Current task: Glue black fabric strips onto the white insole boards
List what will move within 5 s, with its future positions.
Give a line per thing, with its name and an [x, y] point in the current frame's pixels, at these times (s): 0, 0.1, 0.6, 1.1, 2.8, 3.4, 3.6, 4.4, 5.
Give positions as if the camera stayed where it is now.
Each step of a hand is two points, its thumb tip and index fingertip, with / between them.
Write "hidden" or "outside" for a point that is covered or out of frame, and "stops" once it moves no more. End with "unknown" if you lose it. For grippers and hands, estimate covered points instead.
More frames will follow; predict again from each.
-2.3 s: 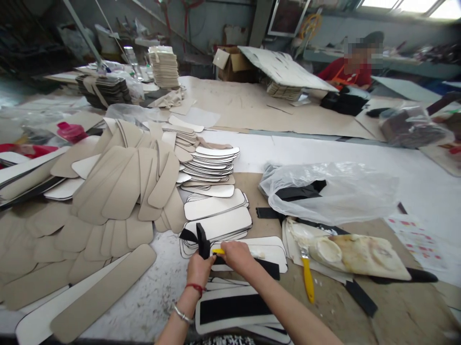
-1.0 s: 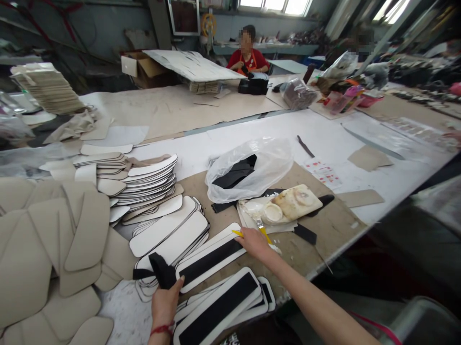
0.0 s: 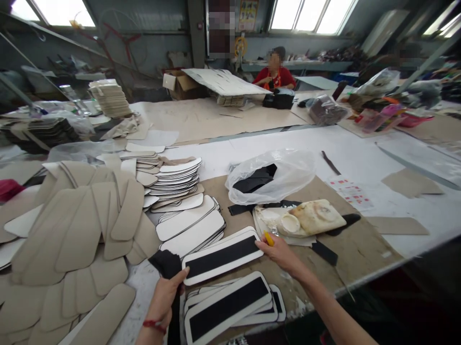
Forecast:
yellow-handled glue brush: [272, 242] [273, 242] [275, 265] [279, 279] [270, 262] [234, 248] [248, 243] [229, 272] [227, 263]
bundle of black fabric strips: [168, 267] [166, 268] [146, 287] [137, 301] [172, 260] [177, 258] [177, 259] [174, 261] [170, 265]
white insole board: [222, 256] [222, 258] [217, 279] [215, 292] [227, 314] stops
black fabric strip: [222, 256] [222, 258] [217, 279] [215, 292] [225, 315] stops
right hand: [257, 241]/[264, 246] [258, 242]/[265, 247] [259, 263]/[267, 270] [262, 276]/[267, 283] [258, 261]/[255, 260] [229, 245]/[231, 248] [244, 240]/[245, 242] [227, 268]/[221, 267] [223, 260]/[222, 260]

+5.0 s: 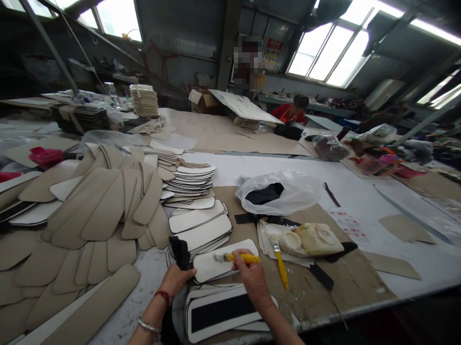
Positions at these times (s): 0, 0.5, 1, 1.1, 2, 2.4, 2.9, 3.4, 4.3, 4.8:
yellow-handled glue brush: [239, 258] [233, 263] [237, 271] [237, 273] [272, 243] [213, 258] [210, 258] [208, 259] [249, 248] [253, 243]
bundle of black fabric strips: [181, 254] [181, 267] [188, 274] [188, 272] [164, 296] [174, 265] [182, 261] [183, 262] [185, 260] [186, 256]
black fabric strip: hidden hidden [210, 272] [213, 270] [262, 254] [224, 268] [223, 267] [222, 266] [224, 260] [225, 258]
left hand: [195, 269]/[190, 273] [202, 273]/[205, 278] [216, 282]/[215, 280] [218, 280]/[215, 278] [191, 298]/[189, 294] [189, 268]/[191, 280] [196, 269]/[194, 274] [195, 270]/[194, 274] [198, 266]/[196, 273] [200, 263]/[197, 278]
right hand: [237, 253]/[234, 255] [222, 263]/[222, 270] [222, 262]/[226, 268] [221, 267]/[224, 272] [254, 247]/[260, 251] [209, 267]/[212, 265] [206, 266]/[209, 263] [206, 265]/[207, 262] [245, 252]/[246, 252] [248, 246]/[249, 245]

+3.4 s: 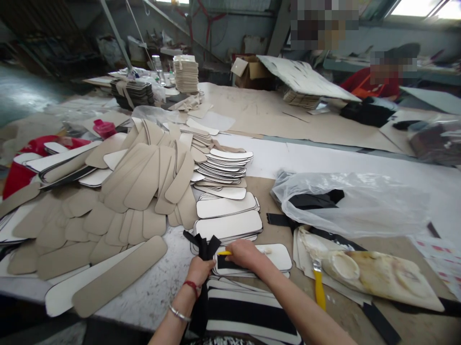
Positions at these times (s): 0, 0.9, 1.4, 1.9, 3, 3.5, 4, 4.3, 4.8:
yellow-handled glue brush: [230, 253] [281, 258] [285, 251] [285, 252] [300, 252] [313, 257] [331, 279] [330, 295] [331, 308]
bundle of black fabric strips: [205, 248] [207, 246] [209, 244] [209, 245] [209, 244] [202, 245] [191, 251] [188, 255] [184, 260]
white insole board: [258, 257] [258, 257] [258, 257] [258, 257] [260, 255] [263, 260] [263, 278] [259, 291] [257, 302]
black fabric strip: [245, 265] [249, 260] [253, 258] [254, 258] [259, 255] [262, 259] [262, 276] [259, 290] [256, 301]
left hand: [216, 260]/[214, 264] [219, 256]/[216, 262] [221, 254]/[217, 269] [222, 253]/[217, 264] [223, 253]/[219, 268] [219, 251]/[213, 273] [210, 258]/[205, 275] [209, 266]/[205, 253] [204, 269]/[201, 254]
right hand: [228, 259]/[229, 255] [275, 260]/[276, 260] [279, 253]/[280, 251] [279, 254]/[279, 254] [292, 246]/[290, 250] [298, 249]/[303, 256] [308, 265]/[312, 271] [308, 277]/[310, 288] [311, 291]/[309, 301]

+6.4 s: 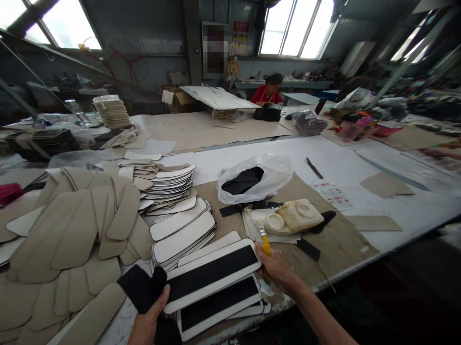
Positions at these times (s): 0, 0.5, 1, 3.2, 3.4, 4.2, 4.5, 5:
yellow-handled glue brush: [267, 252] [261, 277] [223, 248] [311, 231] [296, 233] [237, 243] [243, 241] [225, 260]
bundle of black fabric strips: [145, 289] hidden hidden [164, 265] stops
white insole board: [212, 275] [221, 305] stops
black fabric strip: [212, 274] [220, 305] stops
right hand: [254, 247]/[256, 259] [252, 277]/[257, 286] [220, 243]/[219, 250] [301, 225]/[300, 234] unknown

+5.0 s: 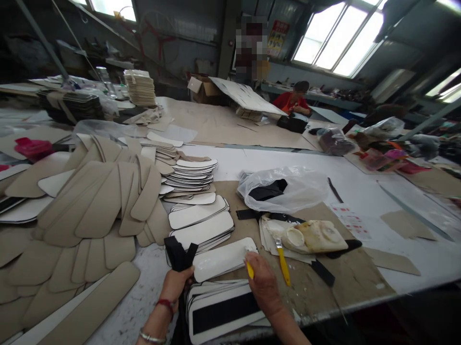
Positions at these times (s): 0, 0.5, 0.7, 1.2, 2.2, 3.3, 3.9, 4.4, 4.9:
yellow-handled glue brush: [249, 266] [224, 264] [257, 260] [268, 252] [247, 280] [208, 256] [205, 254] [228, 264] [253, 243]
bundle of black fabric strips: [179, 257] [179, 258] [178, 258] [180, 257] [198, 288] [174, 257] [178, 254] [181, 252] [182, 250]
black fabric strip: hidden hidden hidden hidden [222, 279] [224, 267] [222, 265] [221, 270] [222, 257]
right hand: [247, 267]/[241, 258] [225, 261]/[223, 261] [252, 260]/[251, 256] [264, 252]/[262, 249] [231, 274]/[231, 275] [204, 261]/[206, 261] [203, 259]/[204, 258] [229, 268]/[230, 266] [248, 245]/[250, 246]

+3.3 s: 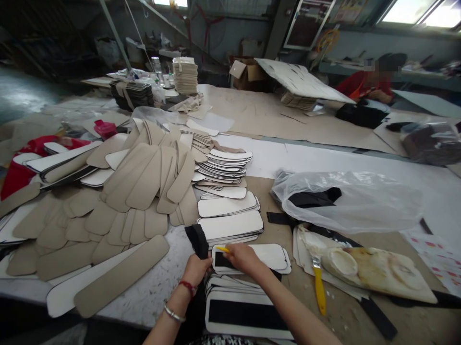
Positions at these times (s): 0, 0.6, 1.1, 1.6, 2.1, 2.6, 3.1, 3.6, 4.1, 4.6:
yellow-handled glue brush: [230, 251] [228, 248] [252, 266] [283, 252] [281, 252] [282, 252] [294, 255] [303, 255] [300, 268] [304, 273]
bundle of black fabric strips: [199, 242] [202, 241] [205, 239] [206, 238] [207, 238] [208, 239] [205, 239] [195, 240] [186, 244] [180, 247]
white insole board: [254, 257] [254, 257] [254, 257] [254, 257] [254, 257] [254, 257] [250, 258] [249, 262] [245, 266] [244, 267]
black fabric strip: [246, 267] [245, 265] [243, 269] [246, 257] [245, 257] [247, 257] [248, 258] [246, 260] [243, 264] [243, 264]
left hand: [215, 259]/[213, 259] [215, 257]/[212, 260] [217, 255]/[214, 259] [218, 253]/[213, 266] [218, 253]/[214, 267] [218, 254]/[215, 263] [218, 255]/[213, 267] [215, 258]/[206, 266] [206, 259]/[203, 251] [202, 256]/[198, 242]
right hand: [226, 255]/[228, 255] [225, 252]/[227, 252] [252, 270]/[253, 269] [277, 252]/[279, 254] [274, 252]/[278, 254] [275, 252]/[279, 255] [288, 249]/[285, 254] [288, 252]/[290, 259] [289, 258]/[291, 268] [290, 262]/[295, 274]

